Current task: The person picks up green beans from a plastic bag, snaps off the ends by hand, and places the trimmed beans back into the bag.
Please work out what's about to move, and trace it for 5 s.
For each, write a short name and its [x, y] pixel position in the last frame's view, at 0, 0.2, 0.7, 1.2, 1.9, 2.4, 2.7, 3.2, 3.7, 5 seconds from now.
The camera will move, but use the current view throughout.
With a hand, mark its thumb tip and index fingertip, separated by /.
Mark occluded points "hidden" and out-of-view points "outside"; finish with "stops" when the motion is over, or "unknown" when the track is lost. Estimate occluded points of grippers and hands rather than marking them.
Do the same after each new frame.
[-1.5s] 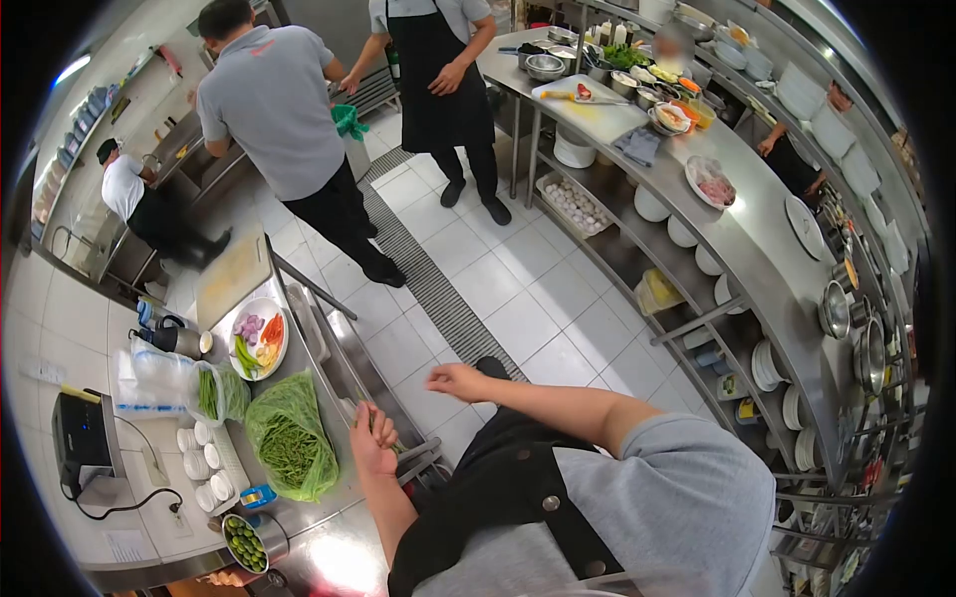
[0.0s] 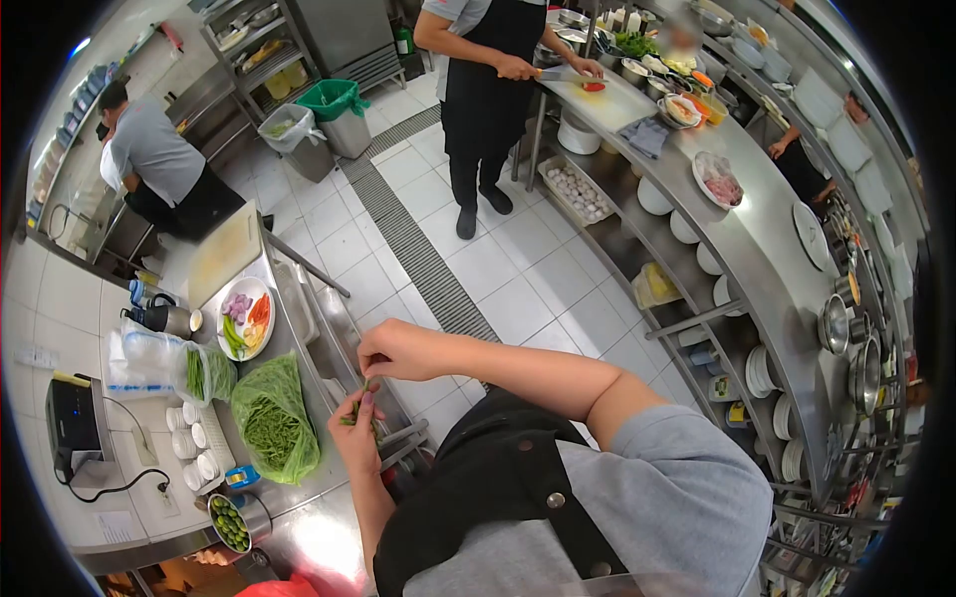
bunch of green beans: [358, 406] [376, 409] [383, 424] [343, 401] [309, 361] [258, 435] [249, 478] [276, 484] [279, 489] [260, 467]
left hand: [370, 394]/[371, 385] [388, 394]/[397, 393] [376, 400]/[388, 405] [331, 382]/[336, 375] [294, 347]/[300, 341] [245, 431]/[247, 424] [242, 470]/[245, 461] [257, 483]/[260, 477] [259, 480]/[272, 489] [247, 454]/[249, 449]
right hand: [375, 376]/[377, 370] [392, 383]/[393, 379] [410, 370]/[412, 371] [368, 410]/[384, 419] [332, 361]/[341, 357] [280, 430]/[284, 429] [272, 474]/[273, 469] [245, 411]/[247, 408] [255, 407]/[250, 403] [259, 428]/[266, 424]

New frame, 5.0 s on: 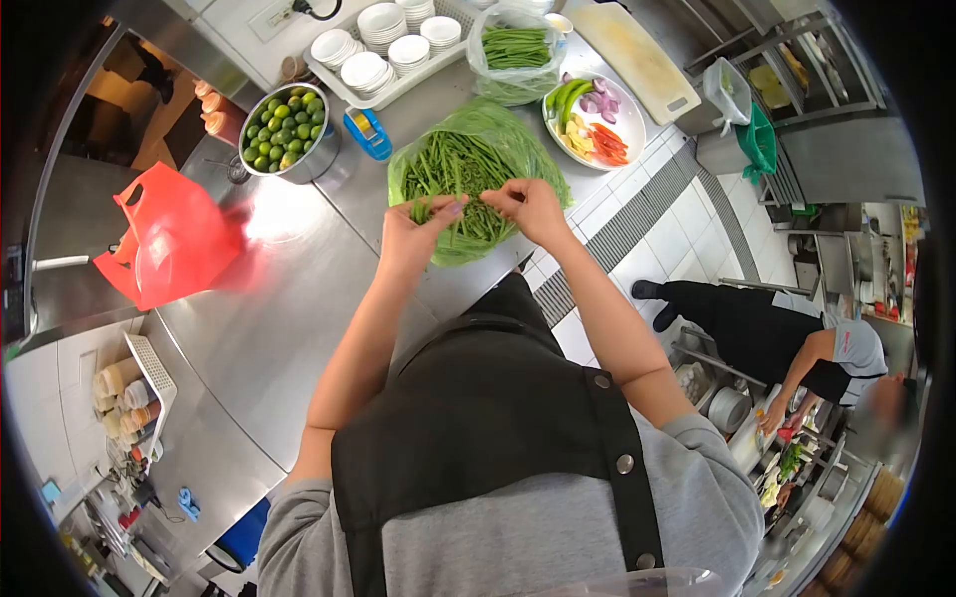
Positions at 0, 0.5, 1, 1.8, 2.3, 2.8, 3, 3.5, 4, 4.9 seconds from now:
bunch of green beans: [427, 207] [453, 249] [436, 283] [453, 209] [364, 170] [387, 182] [388, 215] [392, 263] [439, 299] [415, 286]
left hand: [458, 203]/[462, 197] [475, 249]/[477, 253] [441, 245]/[452, 249] [482, 210]/[479, 203] [399, 133]/[400, 140] [413, 149]/[417, 152] [393, 184]/[401, 192] [384, 221]/[396, 236] [445, 257]/[451, 273] [416, 241]/[428, 255]
right hand: [487, 193]/[492, 198] [472, 219]/[473, 218] [497, 164]/[504, 159] [491, 182]/[494, 179] [476, 178]/[463, 185] [468, 211]/[470, 209] [448, 253]/[456, 252] [480, 206]/[487, 224] [479, 232]/[482, 223] [499, 206]/[506, 185]

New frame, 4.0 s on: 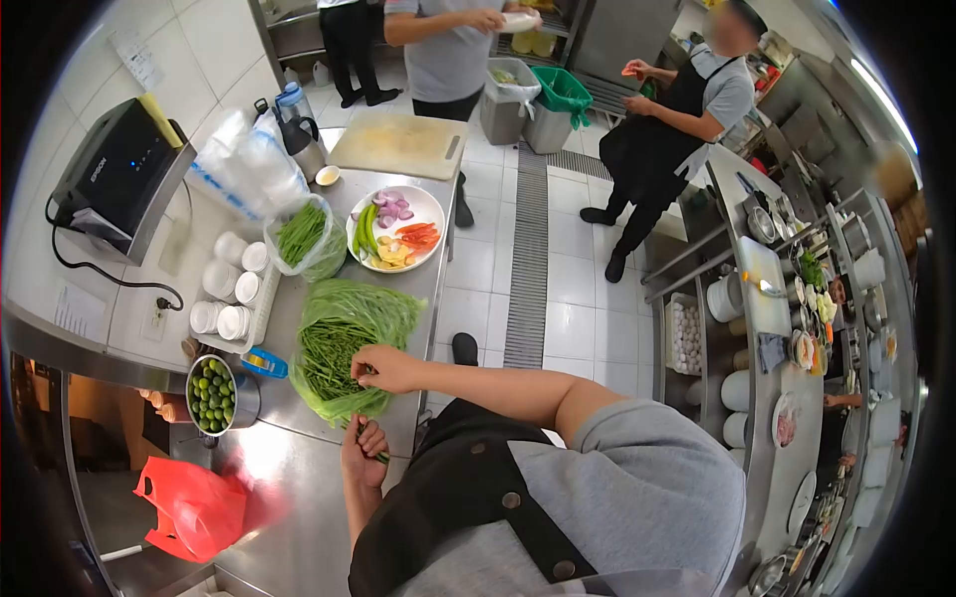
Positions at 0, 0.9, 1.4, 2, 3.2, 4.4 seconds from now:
bunch of green beans: [369, 445] [346, 448] [344, 446] [309, 382] [326, 390] [292, 404]
left hand: [353, 415]/[362, 423] [326, 419]/[338, 422] [328, 422]/[334, 428] [311, 361]/[316, 354] [346, 373]/[351, 371] [296, 378]/[297, 376]
right hand: [359, 384]/[358, 376] [369, 353]/[361, 336] [351, 329]/[350, 320] [338, 358]/[337, 355] [338, 357]/[340, 355] [324, 373]/[328, 371]

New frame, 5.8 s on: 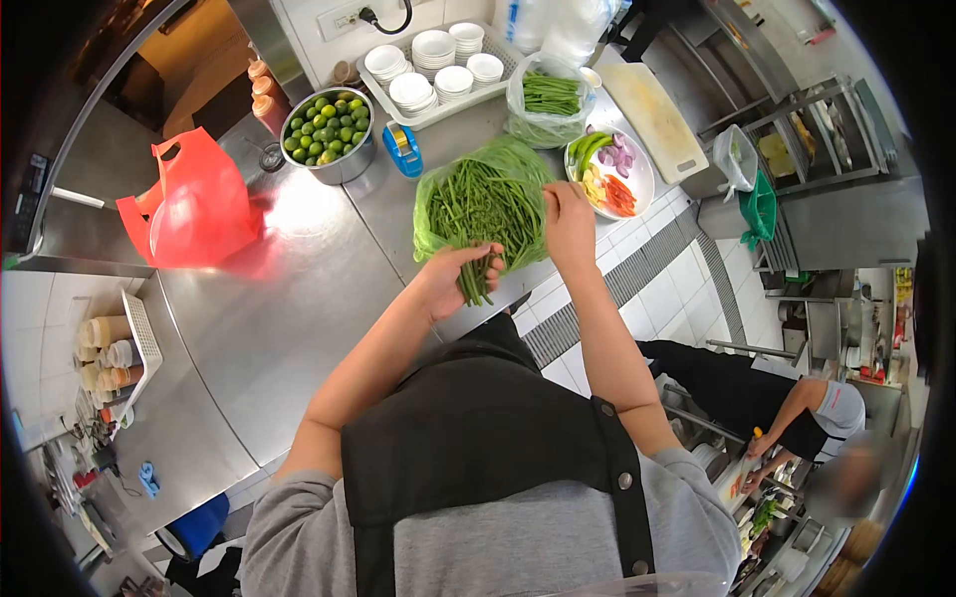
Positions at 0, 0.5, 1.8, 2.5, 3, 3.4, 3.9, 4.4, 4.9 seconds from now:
bunch of green beans: [474, 275] [471, 225] [394, 247] [435, 229] [430, 218] [426, 216] [434, 218] [451, 239] [450, 241]
left hand: [488, 244]/[503, 245] [495, 228]/[485, 216] [404, 216]/[403, 225] [466, 218]/[468, 219] [459, 198]/[467, 200] [454, 198]/[468, 201] [465, 201]/[477, 199] [478, 229]/[490, 237] [473, 232]/[479, 242]
right hand: [547, 197]/[546, 196] [521, 220]/[523, 216] [448, 293]/[458, 293] [510, 213]/[520, 211] [466, 219]/[475, 212] [499, 211]/[503, 204] [478, 218]/[479, 220] [493, 206]/[487, 217] [472, 214]/[487, 217]

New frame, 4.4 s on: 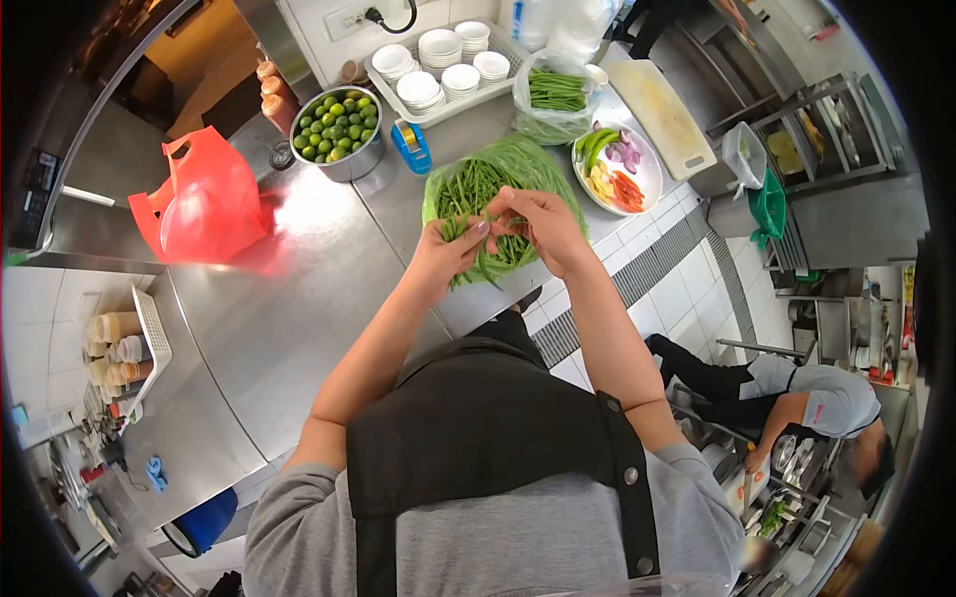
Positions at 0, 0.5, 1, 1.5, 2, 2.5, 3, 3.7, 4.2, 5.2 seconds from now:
bunch of green beans: [459, 233] [457, 234] [402, 205] [405, 226] [393, 231] [439, 266] [496, 318] [435, 205] [440, 218] [379, 235]
left hand: [485, 222]/[497, 230] [481, 226]/[487, 235] [411, 180]/[426, 182] [419, 207]/[435, 214] [399, 199]/[408, 208] [454, 229]/[451, 250] [525, 326]/[505, 333] [473, 200]/[471, 189] [476, 220]/[473, 215] [364, 204]/[376, 213]
right hand: [500, 200]/[494, 211] [479, 208]/[494, 211] [471, 255]/[469, 254] [438, 312]/[450, 306] [467, 227]/[480, 230] [519, 206]/[526, 202] [519, 209]/[525, 195] [475, 215]/[479, 205] [479, 200]/[488, 200] [481, 217]/[479, 208]

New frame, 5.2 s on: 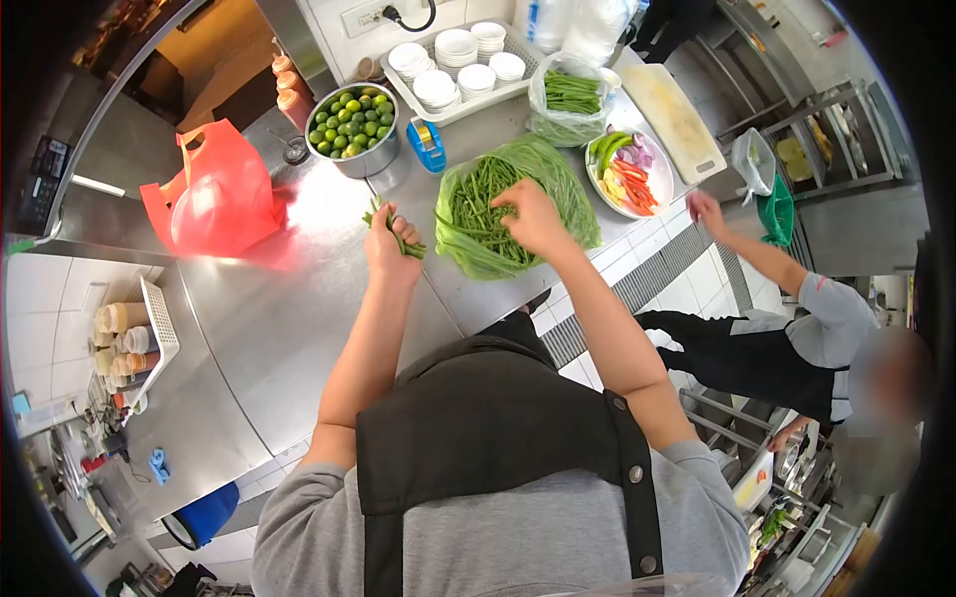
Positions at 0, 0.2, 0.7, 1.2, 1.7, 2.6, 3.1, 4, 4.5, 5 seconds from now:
bunch of green beans: [394, 231] [399, 234] [428, 215] [417, 205] [428, 246] [447, 225] [453, 225] [451, 222] stops
left hand: [380, 199]/[392, 210] [396, 203]/[407, 221] [466, 207]/[460, 203] [452, 191]/[451, 188] [431, 216]/[439, 216] [484, 214]/[481, 211] [492, 217]/[487, 216] [490, 216]/[483, 215] [478, 213]/[473, 214] [479, 212]/[476, 208]
right hand: [496, 216]/[495, 207] [441, 228]/[441, 219] [477, 180]/[465, 190] [477, 246]/[477, 247] [541, 214]/[537, 203] [508, 238]/[511, 236] [499, 236]/[507, 231] [497, 235]/[504, 228] [511, 218]/[516, 224] [508, 212]/[507, 209]

